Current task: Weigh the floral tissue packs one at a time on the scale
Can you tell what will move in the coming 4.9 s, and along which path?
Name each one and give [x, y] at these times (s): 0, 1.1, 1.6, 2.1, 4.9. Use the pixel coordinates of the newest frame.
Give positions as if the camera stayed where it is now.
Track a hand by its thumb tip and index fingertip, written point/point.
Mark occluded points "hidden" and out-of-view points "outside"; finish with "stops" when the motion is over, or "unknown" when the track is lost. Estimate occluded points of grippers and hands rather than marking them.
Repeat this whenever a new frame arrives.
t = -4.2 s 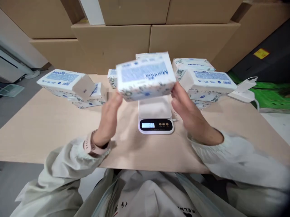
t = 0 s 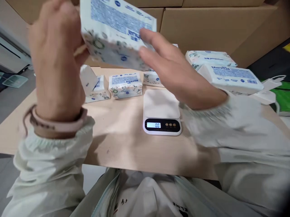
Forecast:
floral tissue pack: [119, 33] [120, 69] stops
floral tissue pack: [87, 80] [87, 80] [87, 80] [87, 80] [67, 78]
right hand: [139, 48]/[139, 31] [192, 117]/[199, 100] [190, 117]/[198, 100] [189, 117]/[197, 101] [73, 84]/[102, 83]

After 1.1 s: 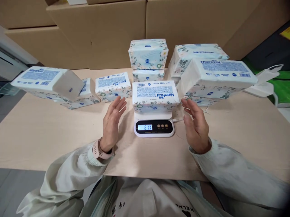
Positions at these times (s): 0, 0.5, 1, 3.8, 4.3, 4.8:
floral tissue pack: [48, 84] [48, 84] [48, 84] [46, 86] [48, 119] [98, 124]
left hand: [115, 107]/[121, 97] [116, 106]/[123, 99] [115, 107]/[124, 100] outside/[43, 70] unknown
right hand: [183, 117]/[188, 99] [181, 117]/[187, 99] [180, 117]/[187, 100] [48, 93]/[88, 87] [48, 110]/[85, 94] [126, 151]/[144, 84]

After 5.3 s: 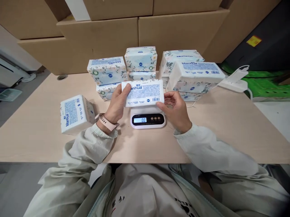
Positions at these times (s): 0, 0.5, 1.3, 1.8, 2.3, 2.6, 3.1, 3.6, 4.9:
floral tissue pack: [143, 93] [146, 92] [146, 92] [146, 92] [146, 92] [146, 92] [146, 92] [110, 98] [96, 105]
floral tissue pack: [77, 115] [77, 115] [77, 115] [77, 115] [77, 115] [77, 115] [77, 115] [77, 115] [39, 141]
left hand: [131, 83]/[133, 85] [129, 89]/[137, 85] [110, 101]/[120, 96] [109, 101]/[120, 96] [110, 100]/[120, 96] [114, 99]/[124, 95] [116, 97]/[124, 92] [94, 103]/[92, 92] unknown
right hand: [156, 103]/[162, 97] [163, 98]/[164, 91] [176, 101]/[171, 97] [177, 101]/[170, 98] [177, 101]/[171, 100] [175, 101]/[171, 97] [174, 97]/[170, 89] [127, 123]/[133, 96] [58, 160]/[76, 127]

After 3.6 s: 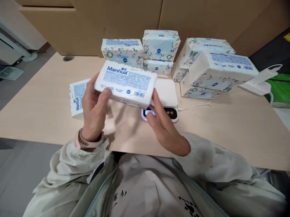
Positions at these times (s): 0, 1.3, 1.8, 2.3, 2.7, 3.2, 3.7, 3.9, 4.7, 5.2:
floral tissue pack: [126, 84] [107, 92] stops
floral tissue pack: [80, 98] [49, 123] [147, 72] [164, 86] [165, 84] [165, 84] [165, 84] [165, 84] [164, 86] [94, 61]
right hand: [147, 113]/[153, 85] [69, 143]/[84, 113] [181, 115]/[187, 77] [189, 101]/[190, 85] [200, 100]/[199, 85] [201, 100]/[198, 87] [197, 99]/[192, 87] [196, 99]/[191, 87] [193, 95]/[185, 86] [125, 91]/[121, 67]

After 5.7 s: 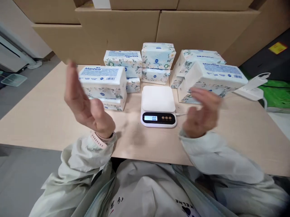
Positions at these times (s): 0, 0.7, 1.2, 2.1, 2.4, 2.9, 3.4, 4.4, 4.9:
floral tissue pack: [215, 78] [197, 77] [164, 90] [164, 90] [164, 90] [164, 90] [158, 95] [107, 102] [107, 102]
left hand: [93, 96]/[79, 70] [177, 92]/[182, 69] [141, 107]/[141, 85] [139, 106]/[144, 89] unknown
right hand: [187, 110]/[189, 91] [216, 103]/[219, 78] [192, 106]/[194, 89] [193, 106]/[190, 93] [192, 106]/[189, 93] [192, 104]/[190, 92] [173, 121]/[184, 93] [153, 129]/[147, 112] unknown

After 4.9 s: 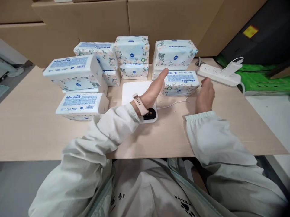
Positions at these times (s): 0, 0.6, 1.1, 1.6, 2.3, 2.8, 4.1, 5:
floral tissue pack: [180, 83] [141, 86] [139, 88] stops

